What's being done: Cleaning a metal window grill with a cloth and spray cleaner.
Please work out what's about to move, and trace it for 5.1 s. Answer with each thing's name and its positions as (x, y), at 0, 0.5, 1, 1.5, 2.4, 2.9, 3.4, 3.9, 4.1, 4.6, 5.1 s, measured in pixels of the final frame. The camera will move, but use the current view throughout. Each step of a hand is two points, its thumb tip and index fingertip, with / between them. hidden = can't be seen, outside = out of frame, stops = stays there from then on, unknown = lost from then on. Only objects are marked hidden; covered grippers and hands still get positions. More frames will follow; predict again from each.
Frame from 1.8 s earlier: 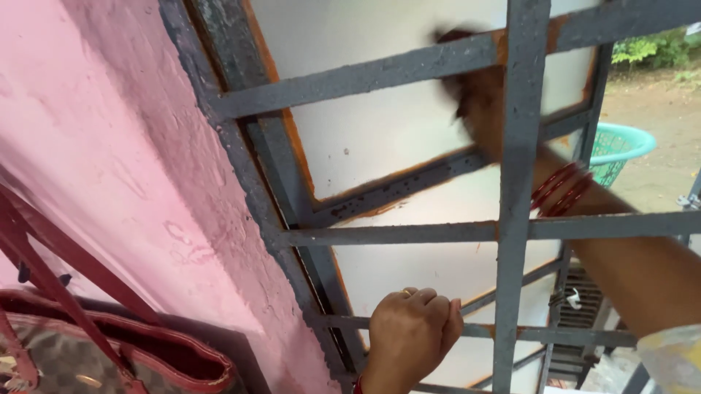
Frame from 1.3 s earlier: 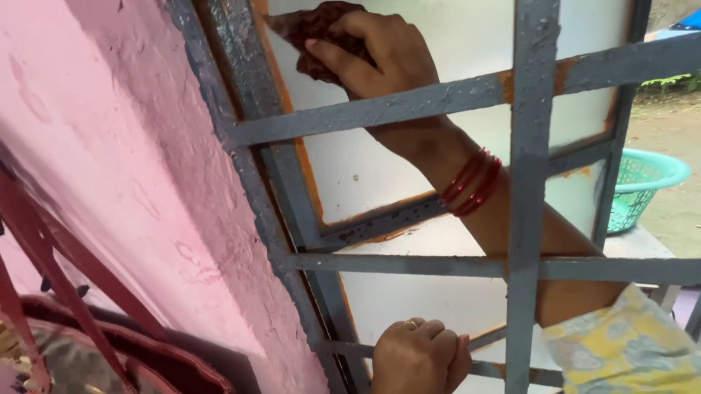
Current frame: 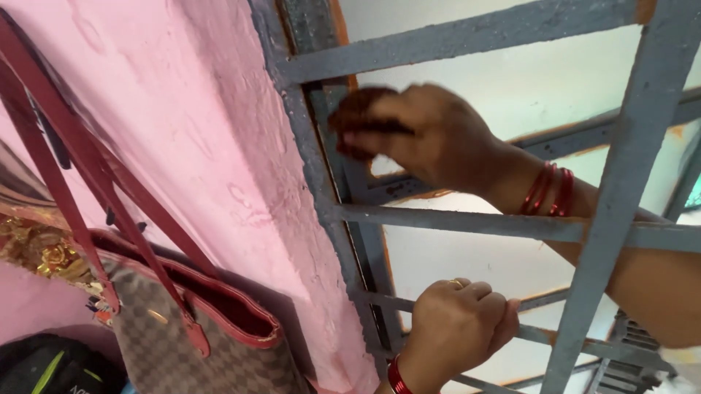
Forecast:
dark brown cleaning cloth: (361, 120) (436, 164) (657, 125) (656, 161) (557, 156) (558, 152) (679, 167) (693, 182) (676, 170) outside (585, 182)
left hand: (514, 302)/(485, 324) (519, 305)/(488, 324) (514, 306)/(487, 328) (529, 310)/(496, 320) (571, 209)/(560, 195) (552, 185)/(560, 160) (542, 171)/(539, 171) (544, 163)/(534, 172) (548, 163)/(535, 172) (538, 170)/(535, 174) (558, 253)/(558, 216)
right hand: (368, 153)/(348, 141) (450, 189)/(423, 183) (652, 135)/(655, 97) (658, 159)/(656, 130) (575, 187)/(577, 148) (571, 179)/(580, 149) (682, 152)/(682, 157) outside (677, 165)/(668, 162) outside (597, 200)/(597, 181)

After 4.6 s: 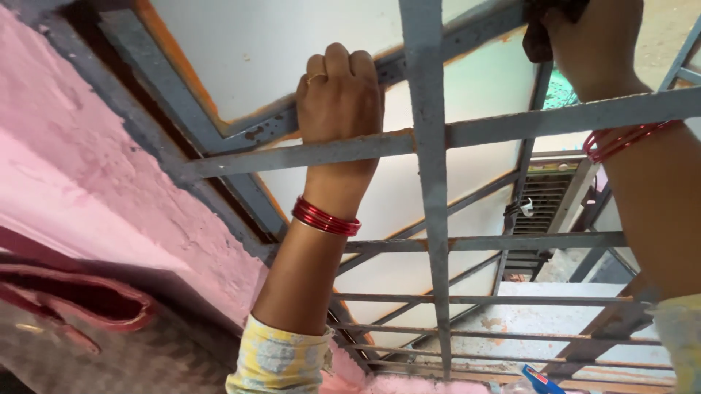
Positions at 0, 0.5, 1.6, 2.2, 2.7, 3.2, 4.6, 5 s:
dark brown cleaning cloth: (544, 27) (411, 75) outside (611, 271) (560, 281) (695, 304) (633, 330) (546, 327)
left hand: (360, 74)/(357, 79) (382, 158)/(369, 119) (432, 254)/(381, 263) (430, 255)/(376, 262) (412, 293)/(407, 285) (456, 276)/(457, 290) (456, 284)/(453, 299) (457, 285)/(452, 297)
right hand: (544, 14)/(542, 12) (425, 92)/(421, 71) (644, 270)/(653, 244) (627, 292)/(632, 269) (595, 308)/(597, 284) outside/(694, 312) (627, 349)/(626, 330) (542, 334)/(537, 326)

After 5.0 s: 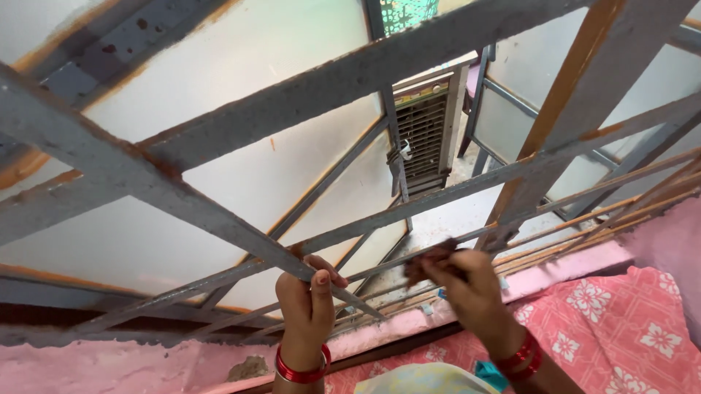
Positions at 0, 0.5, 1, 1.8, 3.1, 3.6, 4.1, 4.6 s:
dark brown cleaning cloth: (429, 262) (522, 237) (519, 261) (529, 236) (510, 241) (510, 243) (523, 247) (518, 256)
left hand: (321, 271)/(332, 278) (396, 313)/(386, 302) (482, 243)/(467, 218) (482, 238)/(466, 229) (483, 237)/(465, 231) (483, 238)/(466, 232) (487, 239)/(468, 234) (489, 241)/(470, 238)
right hand: (428, 269)/(422, 265) (533, 248)/(535, 229) (526, 263)/(525, 239) (523, 246)/(541, 232) (510, 245)/(520, 238) (512, 248)/(519, 242) (520, 255)/(528, 242) (513, 266)/(512, 253)

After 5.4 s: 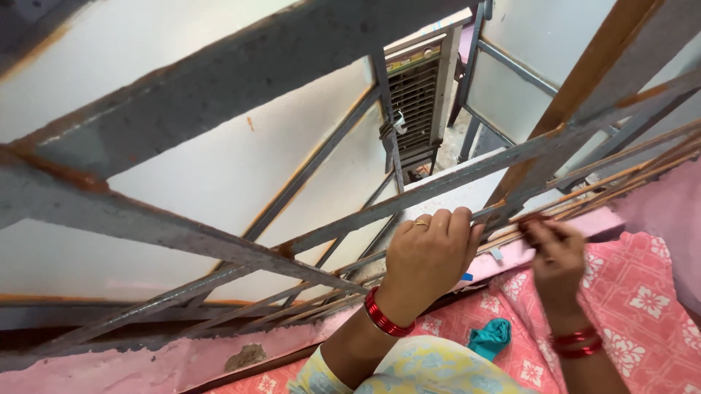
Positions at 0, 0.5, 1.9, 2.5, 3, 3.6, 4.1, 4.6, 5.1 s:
dark brown cleaning cloth: (533, 229) hidden (452, 260) (371, 284) (467, 240) (363, 271) (398, 257) (425, 251) (347, 282)
left hand: (480, 228)/(461, 226) (470, 240)/(469, 215) (336, 305)/(322, 308) (332, 306)/(322, 302) (328, 315)/(320, 297) (300, 300)/(327, 299) (306, 299)/(333, 295) stops
right hand: (540, 245)/(538, 225) (463, 275)/(458, 264) (452, 275)/(439, 255) (380, 299)/(369, 283) (471, 255)/(462, 242) (370, 287)/(360, 272) (401, 266)/(407, 256) (427, 259)/(439, 253) (362, 288)/(368, 278)

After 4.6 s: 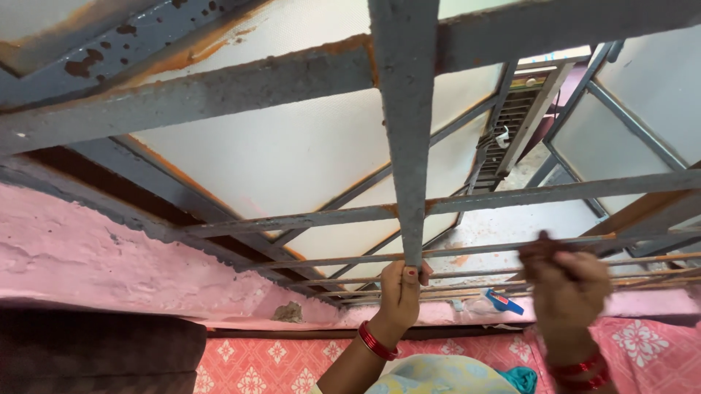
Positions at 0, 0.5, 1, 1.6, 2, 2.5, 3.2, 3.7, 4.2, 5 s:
dark brown cleaning cloth: (543, 256) (453, 265) (690, 261) (519, 202) (640, 196) (472, 222) (416, 221) (399, 163) (412, 233) (398, 227)
left hand: (411, 269)/(428, 274) (407, 270)/(427, 270) (415, 276)/(426, 270) (406, 256)/(399, 223) (410, 245)/(434, 242) (415, 246)/(437, 243) (388, 254)/(432, 243) (397, 266)/(439, 234) (403, 248)/(431, 233) (394, 272)/(430, 236)
right hand: (542, 265)/(561, 261) (466, 275)/(477, 267) (678, 281)/(696, 268) (519, 231)/(533, 216) (648, 224)/(661, 211) (480, 240)/(483, 230) (441, 265)/(410, 231) (429, 221)/(401, 183) (453, 274)/(408, 224) (403, 251)/(385, 216)

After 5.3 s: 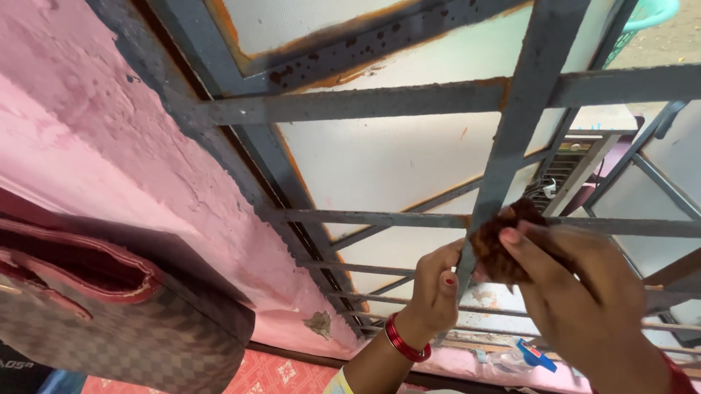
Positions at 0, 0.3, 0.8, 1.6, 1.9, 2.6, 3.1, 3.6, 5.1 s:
dark brown cleaning cloth: (506, 241) (482, 269) (474, 276) (481, 259) (472, 295) (488, 297) outside (649, 344) (618, 354)
left hand: (447, 278)/(478, 267) (444, 276)/(488, 247) (441, 270)/(490, 250) (454, 272)/(452, 271) (451, 279)/(450, 278) (454, 282)/(462, 274) (452, 290)/(464, 277) (582, 359)/(597, 352) (598, 342)/(580, 339)
right hand: (522, 266)/(513, 232) (489, 289)/(478, 270) (477, 296)/(473, 279) (494, 277)/(484, 254) (491, 311)/(477, 290) (497, 318)/(494, 305) outside (648, 353)/(656, 344) (610, 358)/(622, 353)

